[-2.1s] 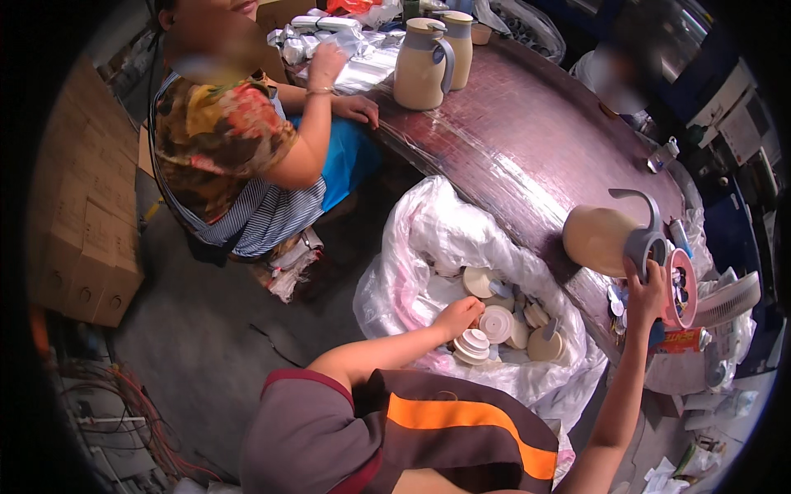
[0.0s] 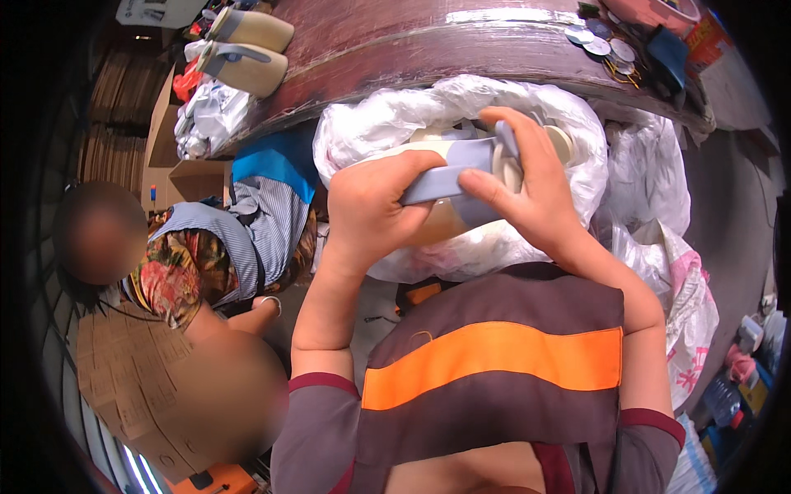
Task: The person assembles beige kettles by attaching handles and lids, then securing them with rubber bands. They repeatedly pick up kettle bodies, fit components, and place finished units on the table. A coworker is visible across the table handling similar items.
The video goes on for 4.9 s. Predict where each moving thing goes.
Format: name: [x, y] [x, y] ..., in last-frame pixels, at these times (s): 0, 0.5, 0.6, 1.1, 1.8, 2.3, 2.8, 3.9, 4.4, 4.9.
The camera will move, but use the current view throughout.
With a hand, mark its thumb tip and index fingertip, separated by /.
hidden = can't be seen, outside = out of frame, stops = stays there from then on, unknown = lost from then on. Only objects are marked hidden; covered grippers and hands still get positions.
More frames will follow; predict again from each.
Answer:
beige kettle with gray handle: [439, 198] [442, 171] [417, 132] [435, 218] [406, 231] [441, 212] [444, 171] [445, 154] [445, 148] [439, 157]
cream lid with gray lever: [507, 161] [508, 176] [531, 146] [501, 222] [475, 240] [495, 112] [408, 76] [412, 62] [412, 57] [402, 55]
round tag with elastic loop: hidden hidden hidden hidden hidden hidden [604, 33] [395, 95] [395, 92] [369, 84]
left hand: [422, 189]/[437, 163] [443, 146]/[441, 119] [447, 159]/[465, 140] [435, 152]/[429, 135] [398, 187]/[400, 161] [425, 155]/[430, 147] [408, 105]/[421, 112] [399, 102]/[405, 100] [397, 98]/[407, 98] [369, 100]/[366, 95]
right hand: [470, 183]/[491, 118] [501, 175]/[490, 147] [531, 98]/[515, 86] [496, 262]/[469, 244] [483, 328]/[434, 260] [484, 78]/[470, 73] [601, 35]/[605, 29] [424, 117]/[433, 115] [423, 99]/[425, 102] [419, 63]/[396, 47]

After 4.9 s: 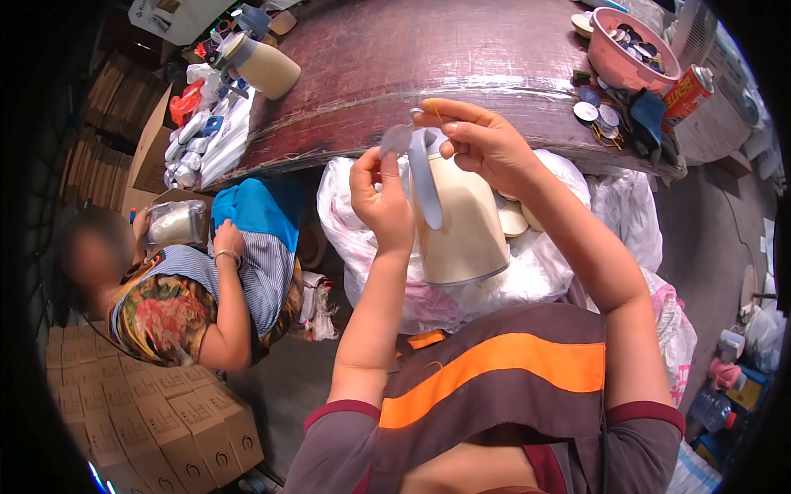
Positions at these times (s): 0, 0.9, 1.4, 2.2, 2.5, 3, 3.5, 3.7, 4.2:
beige kettle with gray handle: [459, 216] [437, 213] [345, 117] [267, 98] stops
beige kettle with gray handle: hidden hidden hidden hidden outside outside [447, 37] [442, 44] [448, 85]
cream lid with gray lever: [433, 117] [413, 120] [287, 57] [228, 74] stops
round tag with elastic loop: [395, 141] [481, 165] [320, 112] hidden hidden hidden hidden hidden hidden
left hand: [390, 156]/[387, 151] [381, 190]/[382, 213] [333, 128]/[343, 142] [419, 182]/[397, 168] [416, 186]/[395, 172] [417, 189]/[396, 175] [415, 194]/[395, 180] [414, 196]/[393, 182] [393, 189]/[390, 181]
right hand: [450, 127]/[426, 109] [494, 174]/[487, 169] [515, 181]/[515, 165] [530, 207]/[534, 191] [529, 208]/[532, 194] [486, 157]/[483, 136] [423, 19]/outside [440, 39]/[447, 17] [504, 95]/[515, 91]

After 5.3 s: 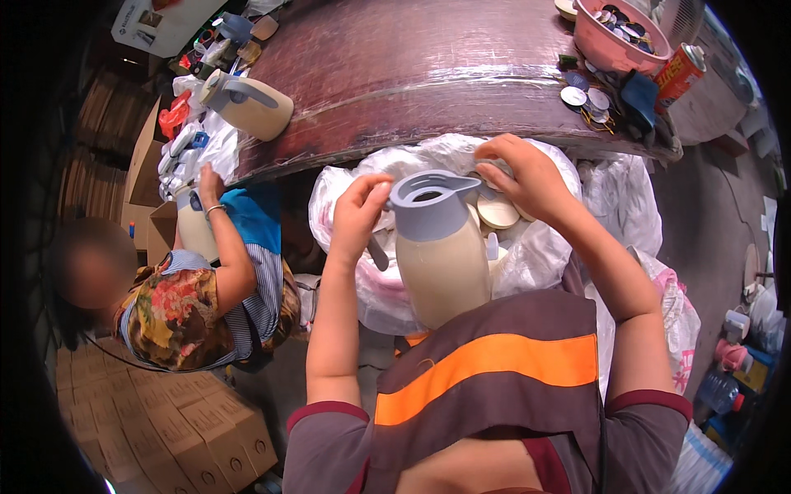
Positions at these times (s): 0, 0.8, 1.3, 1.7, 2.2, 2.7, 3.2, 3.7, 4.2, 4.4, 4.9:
beige kettle with gray handle: [441, 253] [459, 252] [456, 259] [442, 264] [444, 249] [448, 263] [443, 247] [430, 268] [457, 241] [459, 221] [461, 218]
cream lid with gray lever: hidden [518, 160] [490, 201] [470, 222] [471, 198] [479, 214] [464, 184] [454, 248] [466, 202] [442, 148] [439, 140]
left hand: [386, 189]/[392, 183] [427, 258]/[419, 244] [449, 258]/[439, 243] [425, 246]/[422, 231] [451, 271]/[444, 243] [425, 260]/[422, 252] [430, 241]/[421, 243] [393, 272]/[394, 258] [454, 290]/[452, 281] [439, 228]/[441, 223] [447, 202]/[448, 197]
right hand: [486, 177]/[486, 165] [564, 134]/[540, 128] [467, 186]/[469, 156] [460, 243]/[445, 186] [448, 215]/[450, 157] [454, 197]/[446, 174] [487, 214]/[529, 194] [481, 313]/[457, 268] [461, 243]/[434, 179] [526, 109]/[530, 79] [574, 97]/[580, 88]

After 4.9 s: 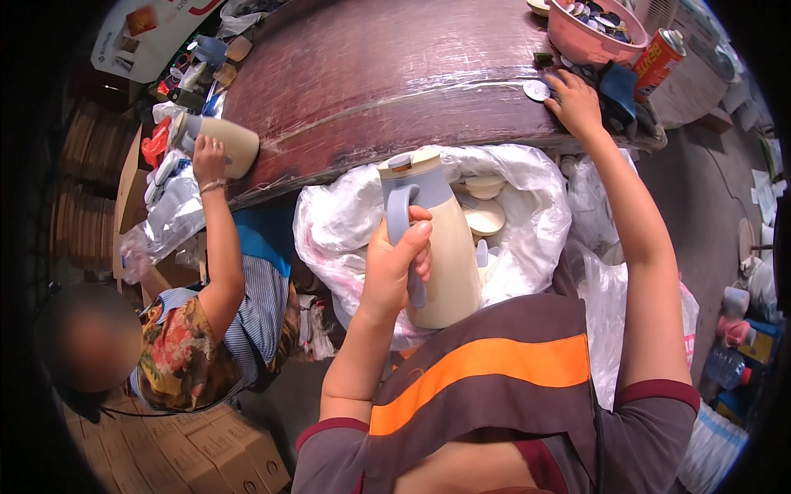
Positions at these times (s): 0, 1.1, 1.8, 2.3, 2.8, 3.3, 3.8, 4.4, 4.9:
beige kettle with gray handle: [434, 245] [410, 271] [411, 266] [400, 282] [400, 282] [410, 272] [370, 244] [332, 131] [331, 123]
cream lid with gray lever: [409, 162] [400, 175] [403, 174] [388, 175] [388, 175] [405, 188] [347, 149] [289, 82] [284, 85]
round tag with elastic loop: [559, 93] [418, 224] [424, 248] [366, 227] [387, 229] [373, 229] [359, 229] [329, 143] [305, 141]
left hand: [423, 223]/[425, 216] [387, 236]/[388, 208] [394, 243]/[410, 234] [356, 247]/[347, 239] [396, 252]/[389, 238] [400, 262]/[399, 270] [357, 256]/[361, 263] [338, 162]/[336, 165] [413, 210]/[404, 203]
right hand: [549, 92]/[555, 83] [438, 244]/[444, 257] [435, 282]/[432, 295] [430, 231]/[398, 212] [409, 246]/[385, 210] [470, 183]/[467, 176] [471, 252]/[467, 237] [464, 277]/[461, 266] [457, 298]/[453, 286]

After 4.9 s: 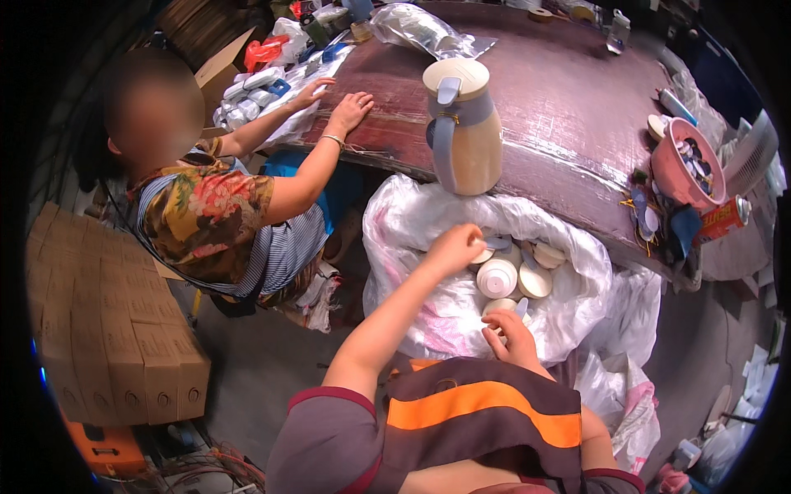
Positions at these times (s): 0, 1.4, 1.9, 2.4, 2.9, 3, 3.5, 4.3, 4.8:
beige kettle with gray handle: [465, 133] [465, 133] [465, 133] [444, 123] [380, 109] stops
beige kettle with gray handle: hidden hidden hidden hidden hidden hidden [537, 53] [552, 137] [489, 275]
cream lid with gray lever: [455, 79] [455, 79] [455, 79] [428, 74] [352, 62] stops
left hand: [483, 242]/[477, 233] [489, 266]/[489, 260] [500, 271]/[505, 262] [511, 193]/[498, 160] [490, 192]/[481, 166] [490, 194]/[482, 167] [478, 196]/[468, 168] [470, 189]/[463, 167] [465, 225]/[466, 222]
right hand: [485, 333]/[487, 322] [485, 335]/[484, 329] [481, 343]/[479, 338] [484, 333]/[481, 331] [484, 328]/[482, 326] [484, 328]/[482, 325] [523, 284]/[520, 271] [604, 119]/[599, 115] [532, 273]/[544, 254]

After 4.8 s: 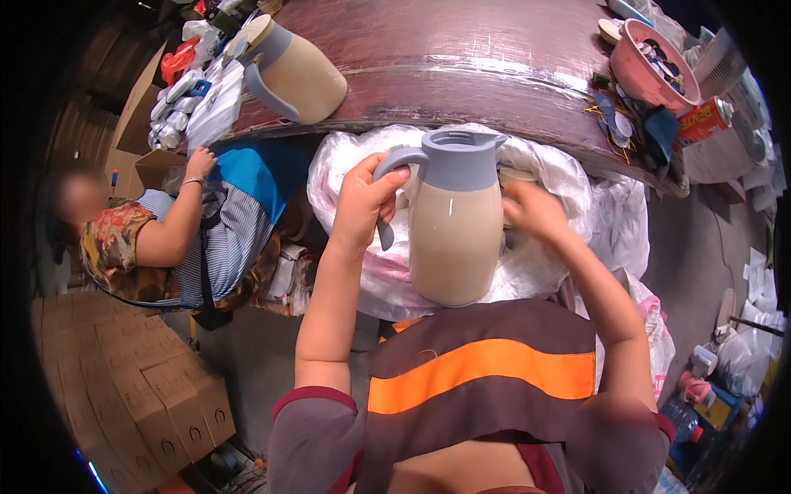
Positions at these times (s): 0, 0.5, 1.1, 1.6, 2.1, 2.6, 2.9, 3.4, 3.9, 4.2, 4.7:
beige kettle with gray handle: [455, 220] [458, 221] [479, 237] [465, 250] [461, 249] [455, 254] [431, 298] [467, 248] [467, 223] [459, 219] [453, 218]
cream lid with gray lever: hidden [547, 169] [524, 160] [524, 186] [507, 189] [516, 202] [504, 311] [508, 175] [483, 136] [462, 133] [464, 138]
round tag with elastic loop: hidden hidden hidden hidden hidden hidden hidden hidden [642, 139] [658, 107] [513, 217]
left hand: [409, 171]/[410, 168] [430, 185]/[426, 181] [483, 205]/[477, 186] [435, 222]/[434, 205] [431, 227]/[424, 216] [418, 234]/[413, 212] [407, 276]/[412, 246] [462, 248]/[468, 240] [459, 198]/[474, 201] [420, 191]/[457, 188] [420, 198]/[438, 185]
right hand: [503, 206]/[512, 182] [552, 153]/[529, 138] [511, 177]/[506, 127] [524, 194]/[484, 135] [526, 197]/[520, 151] [530, 304]/[529, 234] [509, 400]/[468, 331] [526, 153]/[515, 128] [634, 126]/[640, 127] [649, 102]/[644, 103] [515, 230]/[520, 224]

